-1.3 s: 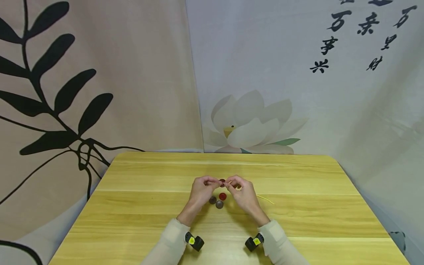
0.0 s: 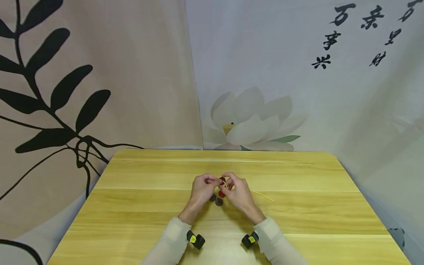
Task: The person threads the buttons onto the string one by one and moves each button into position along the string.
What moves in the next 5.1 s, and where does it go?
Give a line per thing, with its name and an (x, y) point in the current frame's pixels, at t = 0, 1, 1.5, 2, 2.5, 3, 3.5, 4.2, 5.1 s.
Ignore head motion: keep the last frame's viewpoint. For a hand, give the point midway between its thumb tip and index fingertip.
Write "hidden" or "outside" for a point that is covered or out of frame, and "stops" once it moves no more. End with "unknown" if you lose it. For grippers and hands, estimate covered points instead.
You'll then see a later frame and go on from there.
right hand: (217, 182) (216, 182) (216, 183) (218, 182) (219, 183) (221, 184) (222, 185) stops

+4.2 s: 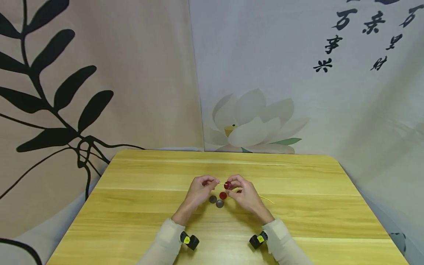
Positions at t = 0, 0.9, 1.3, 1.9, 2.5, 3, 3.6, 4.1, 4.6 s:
dark red button: (228, 185) (230, 187) (231, 187) (233, 187) (234, 188) (234, 189) (236, 192) stops
right hand: (223, 186) (225, 187) (227, 187) (228, 187) (230, 189) (230, 190) (231, 192) stops

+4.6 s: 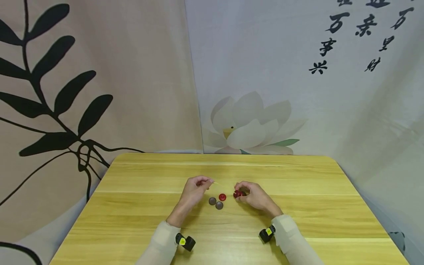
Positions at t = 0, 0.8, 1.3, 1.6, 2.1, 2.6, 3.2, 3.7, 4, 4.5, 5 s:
right hand: (232, 195) (233, 196) (233, 196) (233, 196) (230, 193) (225, 188) (219, 186) stops

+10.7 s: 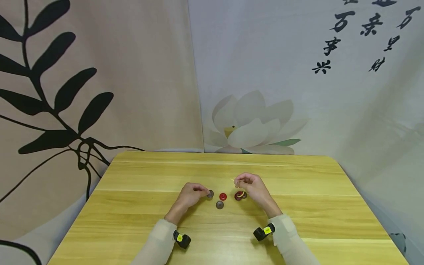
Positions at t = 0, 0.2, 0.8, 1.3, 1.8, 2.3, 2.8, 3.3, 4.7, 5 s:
gray-brown button: (210, 194) (210, 192) (210, 189) (212, 187) (214, 185) (216, 183) (217, 183) (219, 184) stops
left hand: (205, 192) (205, 191) (205, 188) (206, 185) (210, 183) (211, 182) (212, 182) (215, 182) stops
right hand: (232, 182) (233, 182) (230, 182) (229, 182) (227, 184) (225, 185) stops

